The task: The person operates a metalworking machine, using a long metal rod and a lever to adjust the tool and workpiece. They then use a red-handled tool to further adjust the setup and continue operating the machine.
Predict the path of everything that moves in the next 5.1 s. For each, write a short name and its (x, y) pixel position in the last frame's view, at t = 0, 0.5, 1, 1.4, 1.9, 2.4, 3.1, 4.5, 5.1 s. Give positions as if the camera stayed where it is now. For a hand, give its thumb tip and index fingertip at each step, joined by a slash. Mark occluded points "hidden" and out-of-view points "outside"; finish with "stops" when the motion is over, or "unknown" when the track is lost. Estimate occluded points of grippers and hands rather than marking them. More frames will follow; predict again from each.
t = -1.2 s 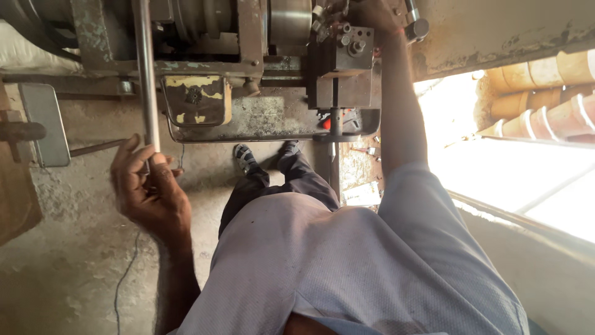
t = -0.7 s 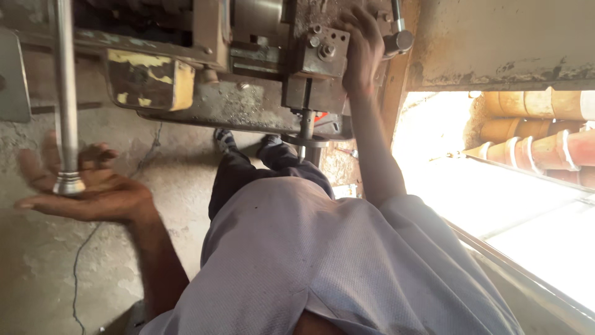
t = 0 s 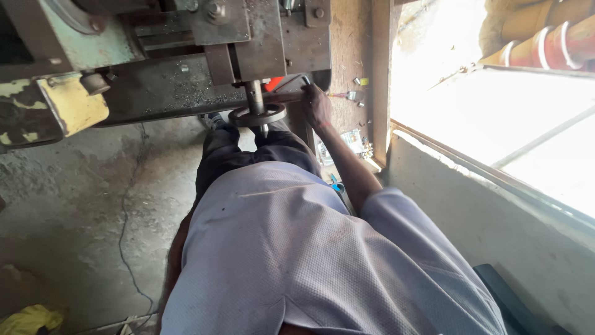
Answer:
steel open-ended wrench: hidden hidden hidden hidden (309, 105) (282, 137) (200, 112) (209, 45) (209, 65)
left hand: (195, 203)/(192, 197) (193, 212)/(187, 206) (192, 211)/(185, 204) (176, 207)/(168, 203) (189, 148)/(187, 139) (244, 120)/(254, 109) (187, 79)/(183, 62) (197, 23)/(196, 14) (197, 15)/(197, 11)
right hand: (304, 94)/(303, 87) (285, 76)/(289, 78) (298, 59)/(305, 65) (294, 60)/(292, 51) (310, 110)/(314, 107) (311, 113)/(301, 128) (205, 132)/(195, 129) (201, 90)/(193, 68) (205, 90)/(199, 86)

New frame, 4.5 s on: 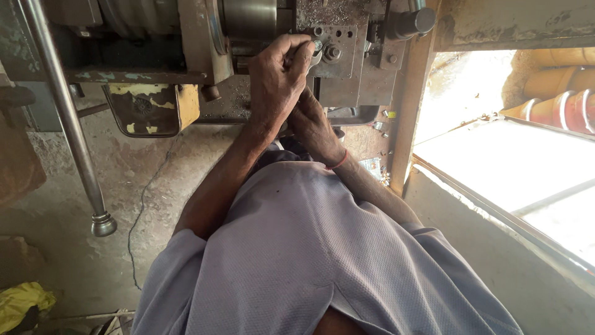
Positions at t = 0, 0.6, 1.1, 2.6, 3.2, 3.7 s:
steel open-ended wrench: (310, 67) (309, 84) (297, 79) (286, 77) (295, 69) (356, 85)
left hand: (312, 48)/(311, 41) (313, 42)/(311, 38) (290, 91)/(302, 96) (283, 58)/(281, 45) (294, 40)/(292, 30) (283, 34)/(282, 21)
right hand: (289, 103)/(283, 83) (300, 104)/(293, 100) (310, 76)/(286, 96) (268, 105)/(260, 103) (281, 90)/(275, 97) (349, 95)/(326, 109)

